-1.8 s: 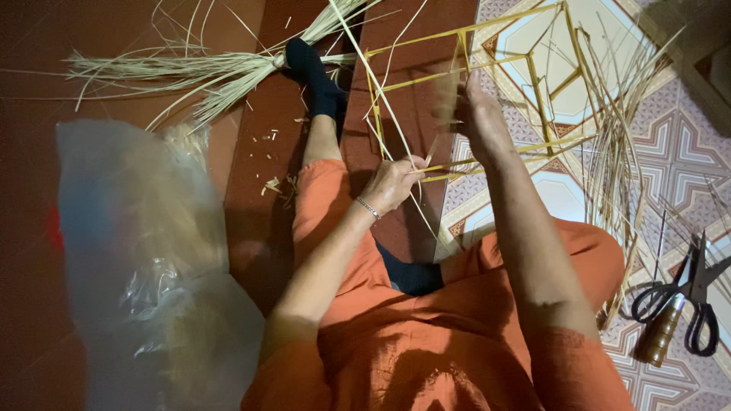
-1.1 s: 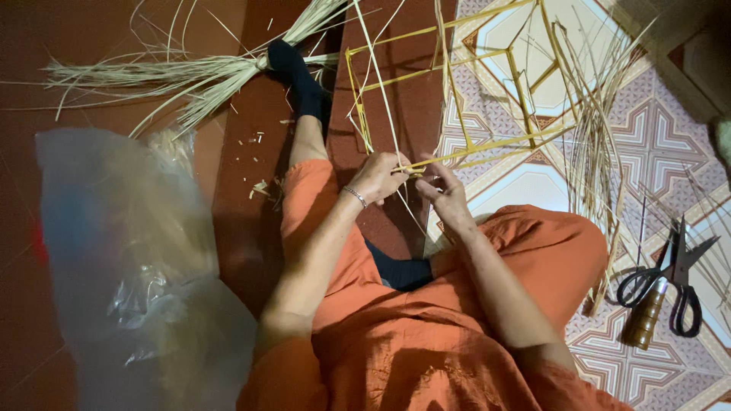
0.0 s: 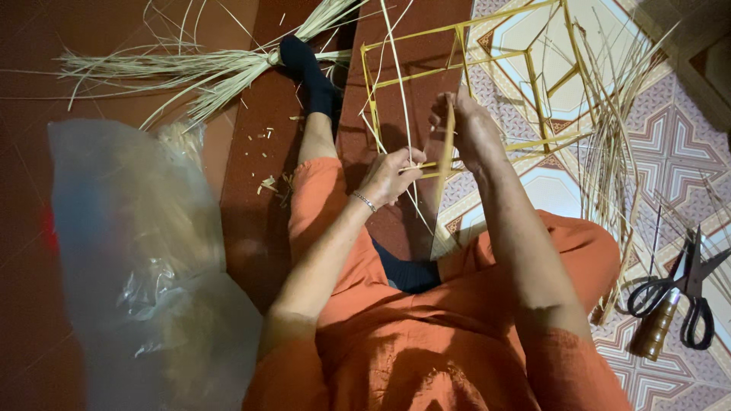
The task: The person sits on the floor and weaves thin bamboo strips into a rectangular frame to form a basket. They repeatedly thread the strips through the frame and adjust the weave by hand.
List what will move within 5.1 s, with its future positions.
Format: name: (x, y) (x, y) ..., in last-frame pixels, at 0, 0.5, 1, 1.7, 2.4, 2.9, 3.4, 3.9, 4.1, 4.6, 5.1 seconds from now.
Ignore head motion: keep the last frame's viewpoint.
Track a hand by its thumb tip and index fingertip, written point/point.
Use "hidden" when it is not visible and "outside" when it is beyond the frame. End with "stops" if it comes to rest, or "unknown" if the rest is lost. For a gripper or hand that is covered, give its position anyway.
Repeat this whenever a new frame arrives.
yellow rectangular basket frame: (474, 91) (474, 91) (472, 93) (470, 98) (470, 103) (468, 89) (458, 95) (451, 91) (446, 91) (464, 99) (467, 93)
flat tan binding strip: (448, 143) (446, 124) (445, 140) (444, 143) (444, 145) (447, 139) (427, 194) (527, 93) (497, 48) (441, 107) (448, 129)
long pale bamboo strip: (402, 86) (396, 83) (389, 82) (395, 103) (391, 113) (379, 106) (358, 102) (327, 87) (318, 96) (340, 108) (338, 87)
left hand: (420, 173)/(421, 161) (419, 170)/(421, 171) (398, 99)/(383, 52) (400, 55)/(402, 35) (389, 56)/(390, 42) (400, 162)/(399, 160) (399, 175)/(414, 164) (394, 175)/(388, 156) (389, 167)/(389, 164) (402, 174)/(403, 172) (411, 178)/(413, 163)
right hand: (462, 85)/(438, 99) (422, 176)/(428, 166) (413, 180)/(413, 186) (404, 192)/(407, 202) (403, 196)/(404, 200) (415, 189)/(418, 196) (430, 208)/(434, 205) (402, 143)/(412, 137) (408, 118)/(419, 112) (429, 193)/(434, 171) (421, 188)/(427, 184)

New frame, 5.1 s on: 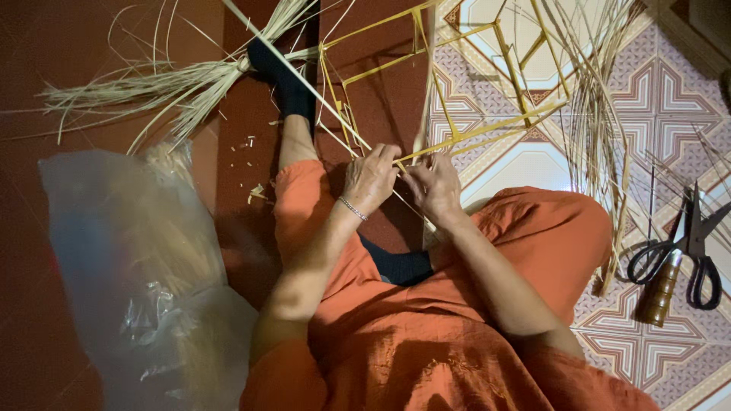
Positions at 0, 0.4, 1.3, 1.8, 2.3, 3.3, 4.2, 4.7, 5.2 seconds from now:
flat tan binding strip: (425, 114) (422, 170) (439, 94) (440, 93) (385, 124) (401, 112) stops
long pale bamboo strip: (308, 87) (317, 81) (319, 86) (313, 79) (315, 85) (307, 90) (296, 99) (303, 92) (311, 86)
thin pale bamboo strip: hidden hidden hidden hidden hidden hidden (609, 113) (607, 86) (389, 119)
left hand: (396, 169)/(395, 154) (390, 164)/(399, 141) (393, 164)/(401, 163) (392, 162)/(400, 162) (375, 167)/(377, 158) (377, 155)/(381, 151) (375, 160)/(378, 152) (400, 159)/(402, 150) (412, 133)/(417, 128)
right hand: (407, 178)/(413, 172) (432, 193)/(438, 197) (436, 173)/(433, 156) (417, 166)/(417, 140) (411, 174)/(414, 171) (611, 160)/(619, 152) (591, 162)/(594, 157) (598, 150)/(603, 141) (453, 169)/(453, 158)

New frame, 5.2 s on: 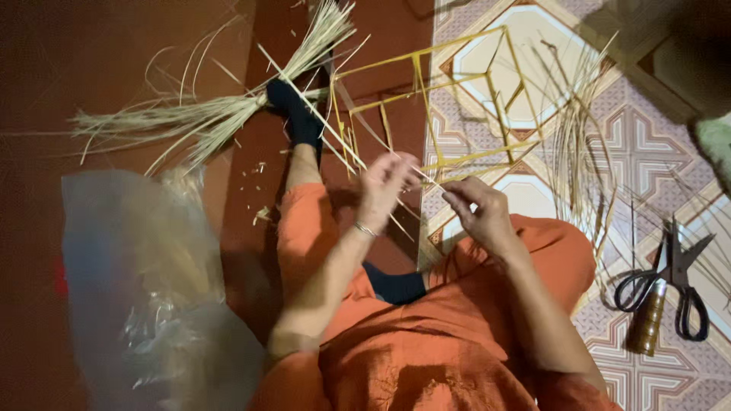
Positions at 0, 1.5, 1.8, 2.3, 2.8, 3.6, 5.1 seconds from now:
flat tan binding strip: (386, 128) (414, 187) (458, 198) (389, 135) (378, 114) (412, 214) (421, 210)
long pale bamboo strip: (320, 116) (326, 120) (327, 122) (340, 131) (351, 118) (355, 119) (352, 124)
thin pale bamboo strip: (388, 148) (379, 120) (371, 124) (375, 132) (372, 100) (360, 113) (397, 102)
left hand: (409, 161)/(414, 157) (396, 173)/(395, 171) (402, 177)/(395, 172) (400, 178)/(403, 172) (404, 175)/(404, 175) (405, 176)/(408, 168) (406, 182)/(409, 167)
right hand: (446, 196)/(446, 185) (432, 193)/(436, 203) (427, 128)/(416, 145) (423, 182)/(422, 188) (403, 204)/(409, 199) (415, 207)/(420, 203) (421, 199)/(430, 197)

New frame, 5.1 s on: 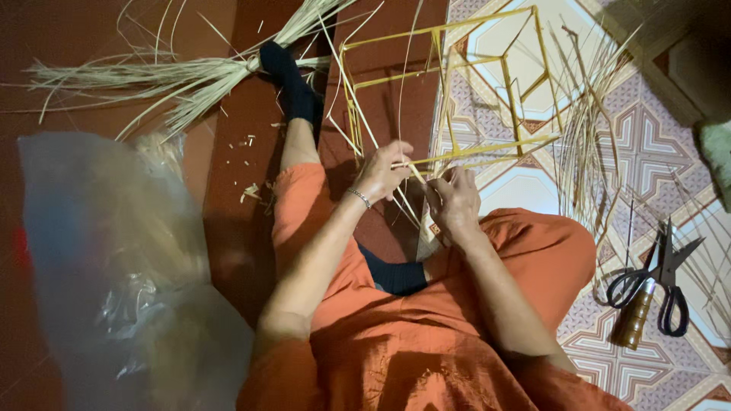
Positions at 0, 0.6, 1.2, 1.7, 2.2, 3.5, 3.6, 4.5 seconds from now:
yellow rectangular basket frame: (451, 91) (449, 92) (451, 90) (449, 91) (438, 92) (430, 92) (430, 93) (438, 92)
flat tan binding strip: (427, 200) (466, 183) (441, 128) (415, 174) (419, 146) (408, 170) (408, 170) hidden
long pale bamboo strip: (354, 100) (355, 95) (355, 100) (349, 96) (350, 108) (348, 113) (348, 114) (355, 109)
thin pale bamboo strip: (404, 80) (401, 83) (437, 100) (390, 98) (375, 82) (373, 91) (372, 90) (380, 94)
left hand: (408, 167)/(412, 151) (412, 169)/(407, 154) (410, 165)/(416, 165) (386, 161)/(384, 141) (400, 159)/(411, 153) (398, 159)/(403, 155) (397, 158)/(402, 154) (429, 160)/(432, 152)
right hand: (423, 186)/(433, 185) (473, 117)/(449, 127) (450, 149)/(439, 163) (430, 181)/(434, 174) (414, 190)/(418, 187) (543, 153)/(542, 152) (543, 151)/(545, 153) (631, 114)/(633, 111)

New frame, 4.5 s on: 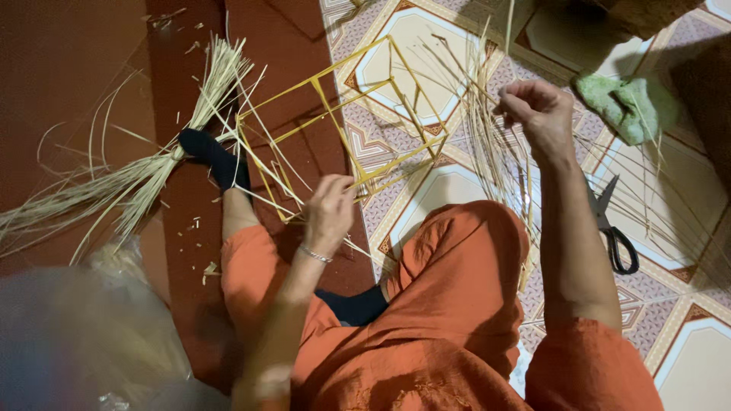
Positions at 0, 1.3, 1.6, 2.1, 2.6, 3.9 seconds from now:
flat tan binding strip: hidden (363, 205) (402, 219) (331, 123) (344, 154) (358, 197)
thin pale bamboo strip: (508, 40) (304, 118) (301, 129) (298, 150) (306, 147) (287, 140)
left hand: (356, 188)/(356, 180) (333, 172)/(332, 167) (338, 180)/(339, 184) (348, 190)/(344, 187) (347, 191)/(350, 184) (353, 189)/(352, 187)
right hand: (504, 94)/(504, 92) (368, 214)/(376, 219) (368, 181)/(367, 196) (353, 121)/(333, 153) (360, 216)/(356, 206) (368, 198)/(364, 200)

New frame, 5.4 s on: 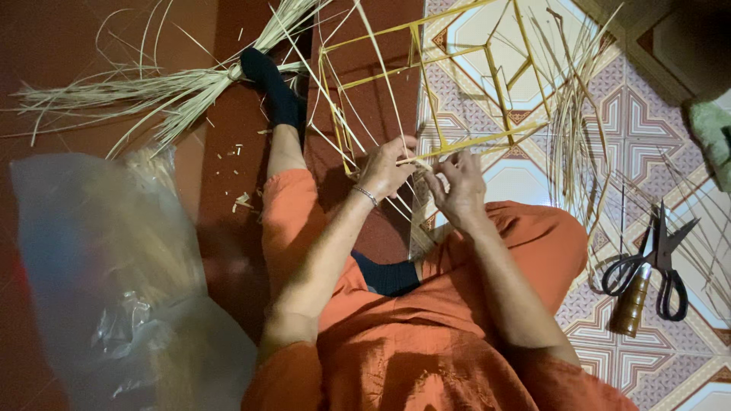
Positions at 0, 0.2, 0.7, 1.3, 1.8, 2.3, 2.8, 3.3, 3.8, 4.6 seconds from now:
flat tan binding strip: (425, 166) (429, 165) (419, 155) (412, 214) (417, 181) (410, 179) (414, 179) (421, 178) (419, 174) (416, 167)
thin pale bamboo strip: (386, 80) (379, 84) (410, 86) (408, 74) (384, 71) (372, 60) (363, 56) (370, 62) stops
thin pale bamboo strip: hidden hidden hidden hidden hidden hidden hidden (581, 76) (503, 48) (388, 71)
left hand: (417, 163)/(418, 145) (416, 165)/(414, 140) (410, 159)/(415, 143) (410, 164)/(415, 160) (403, 165)/(399, 155) (387, 159)/(389, 156) (389, 160)/(389, 149) (400, 153)/(402, 139) (455, 151)/(465, 141) (401, 118)/(406, 116)
right hand: (427, 175)/(438, 172) (441, 169)/(451, 171) (427, 128)/(428, 121) (426, 173)/(433, 172) (418, 190)/(429, 191) (525, 169)/(533, 167) (530, 158)/(542, 162) (564, 134)/(566, 131) (483, 117)/(478, 109) (435, 185)/(437, 196)

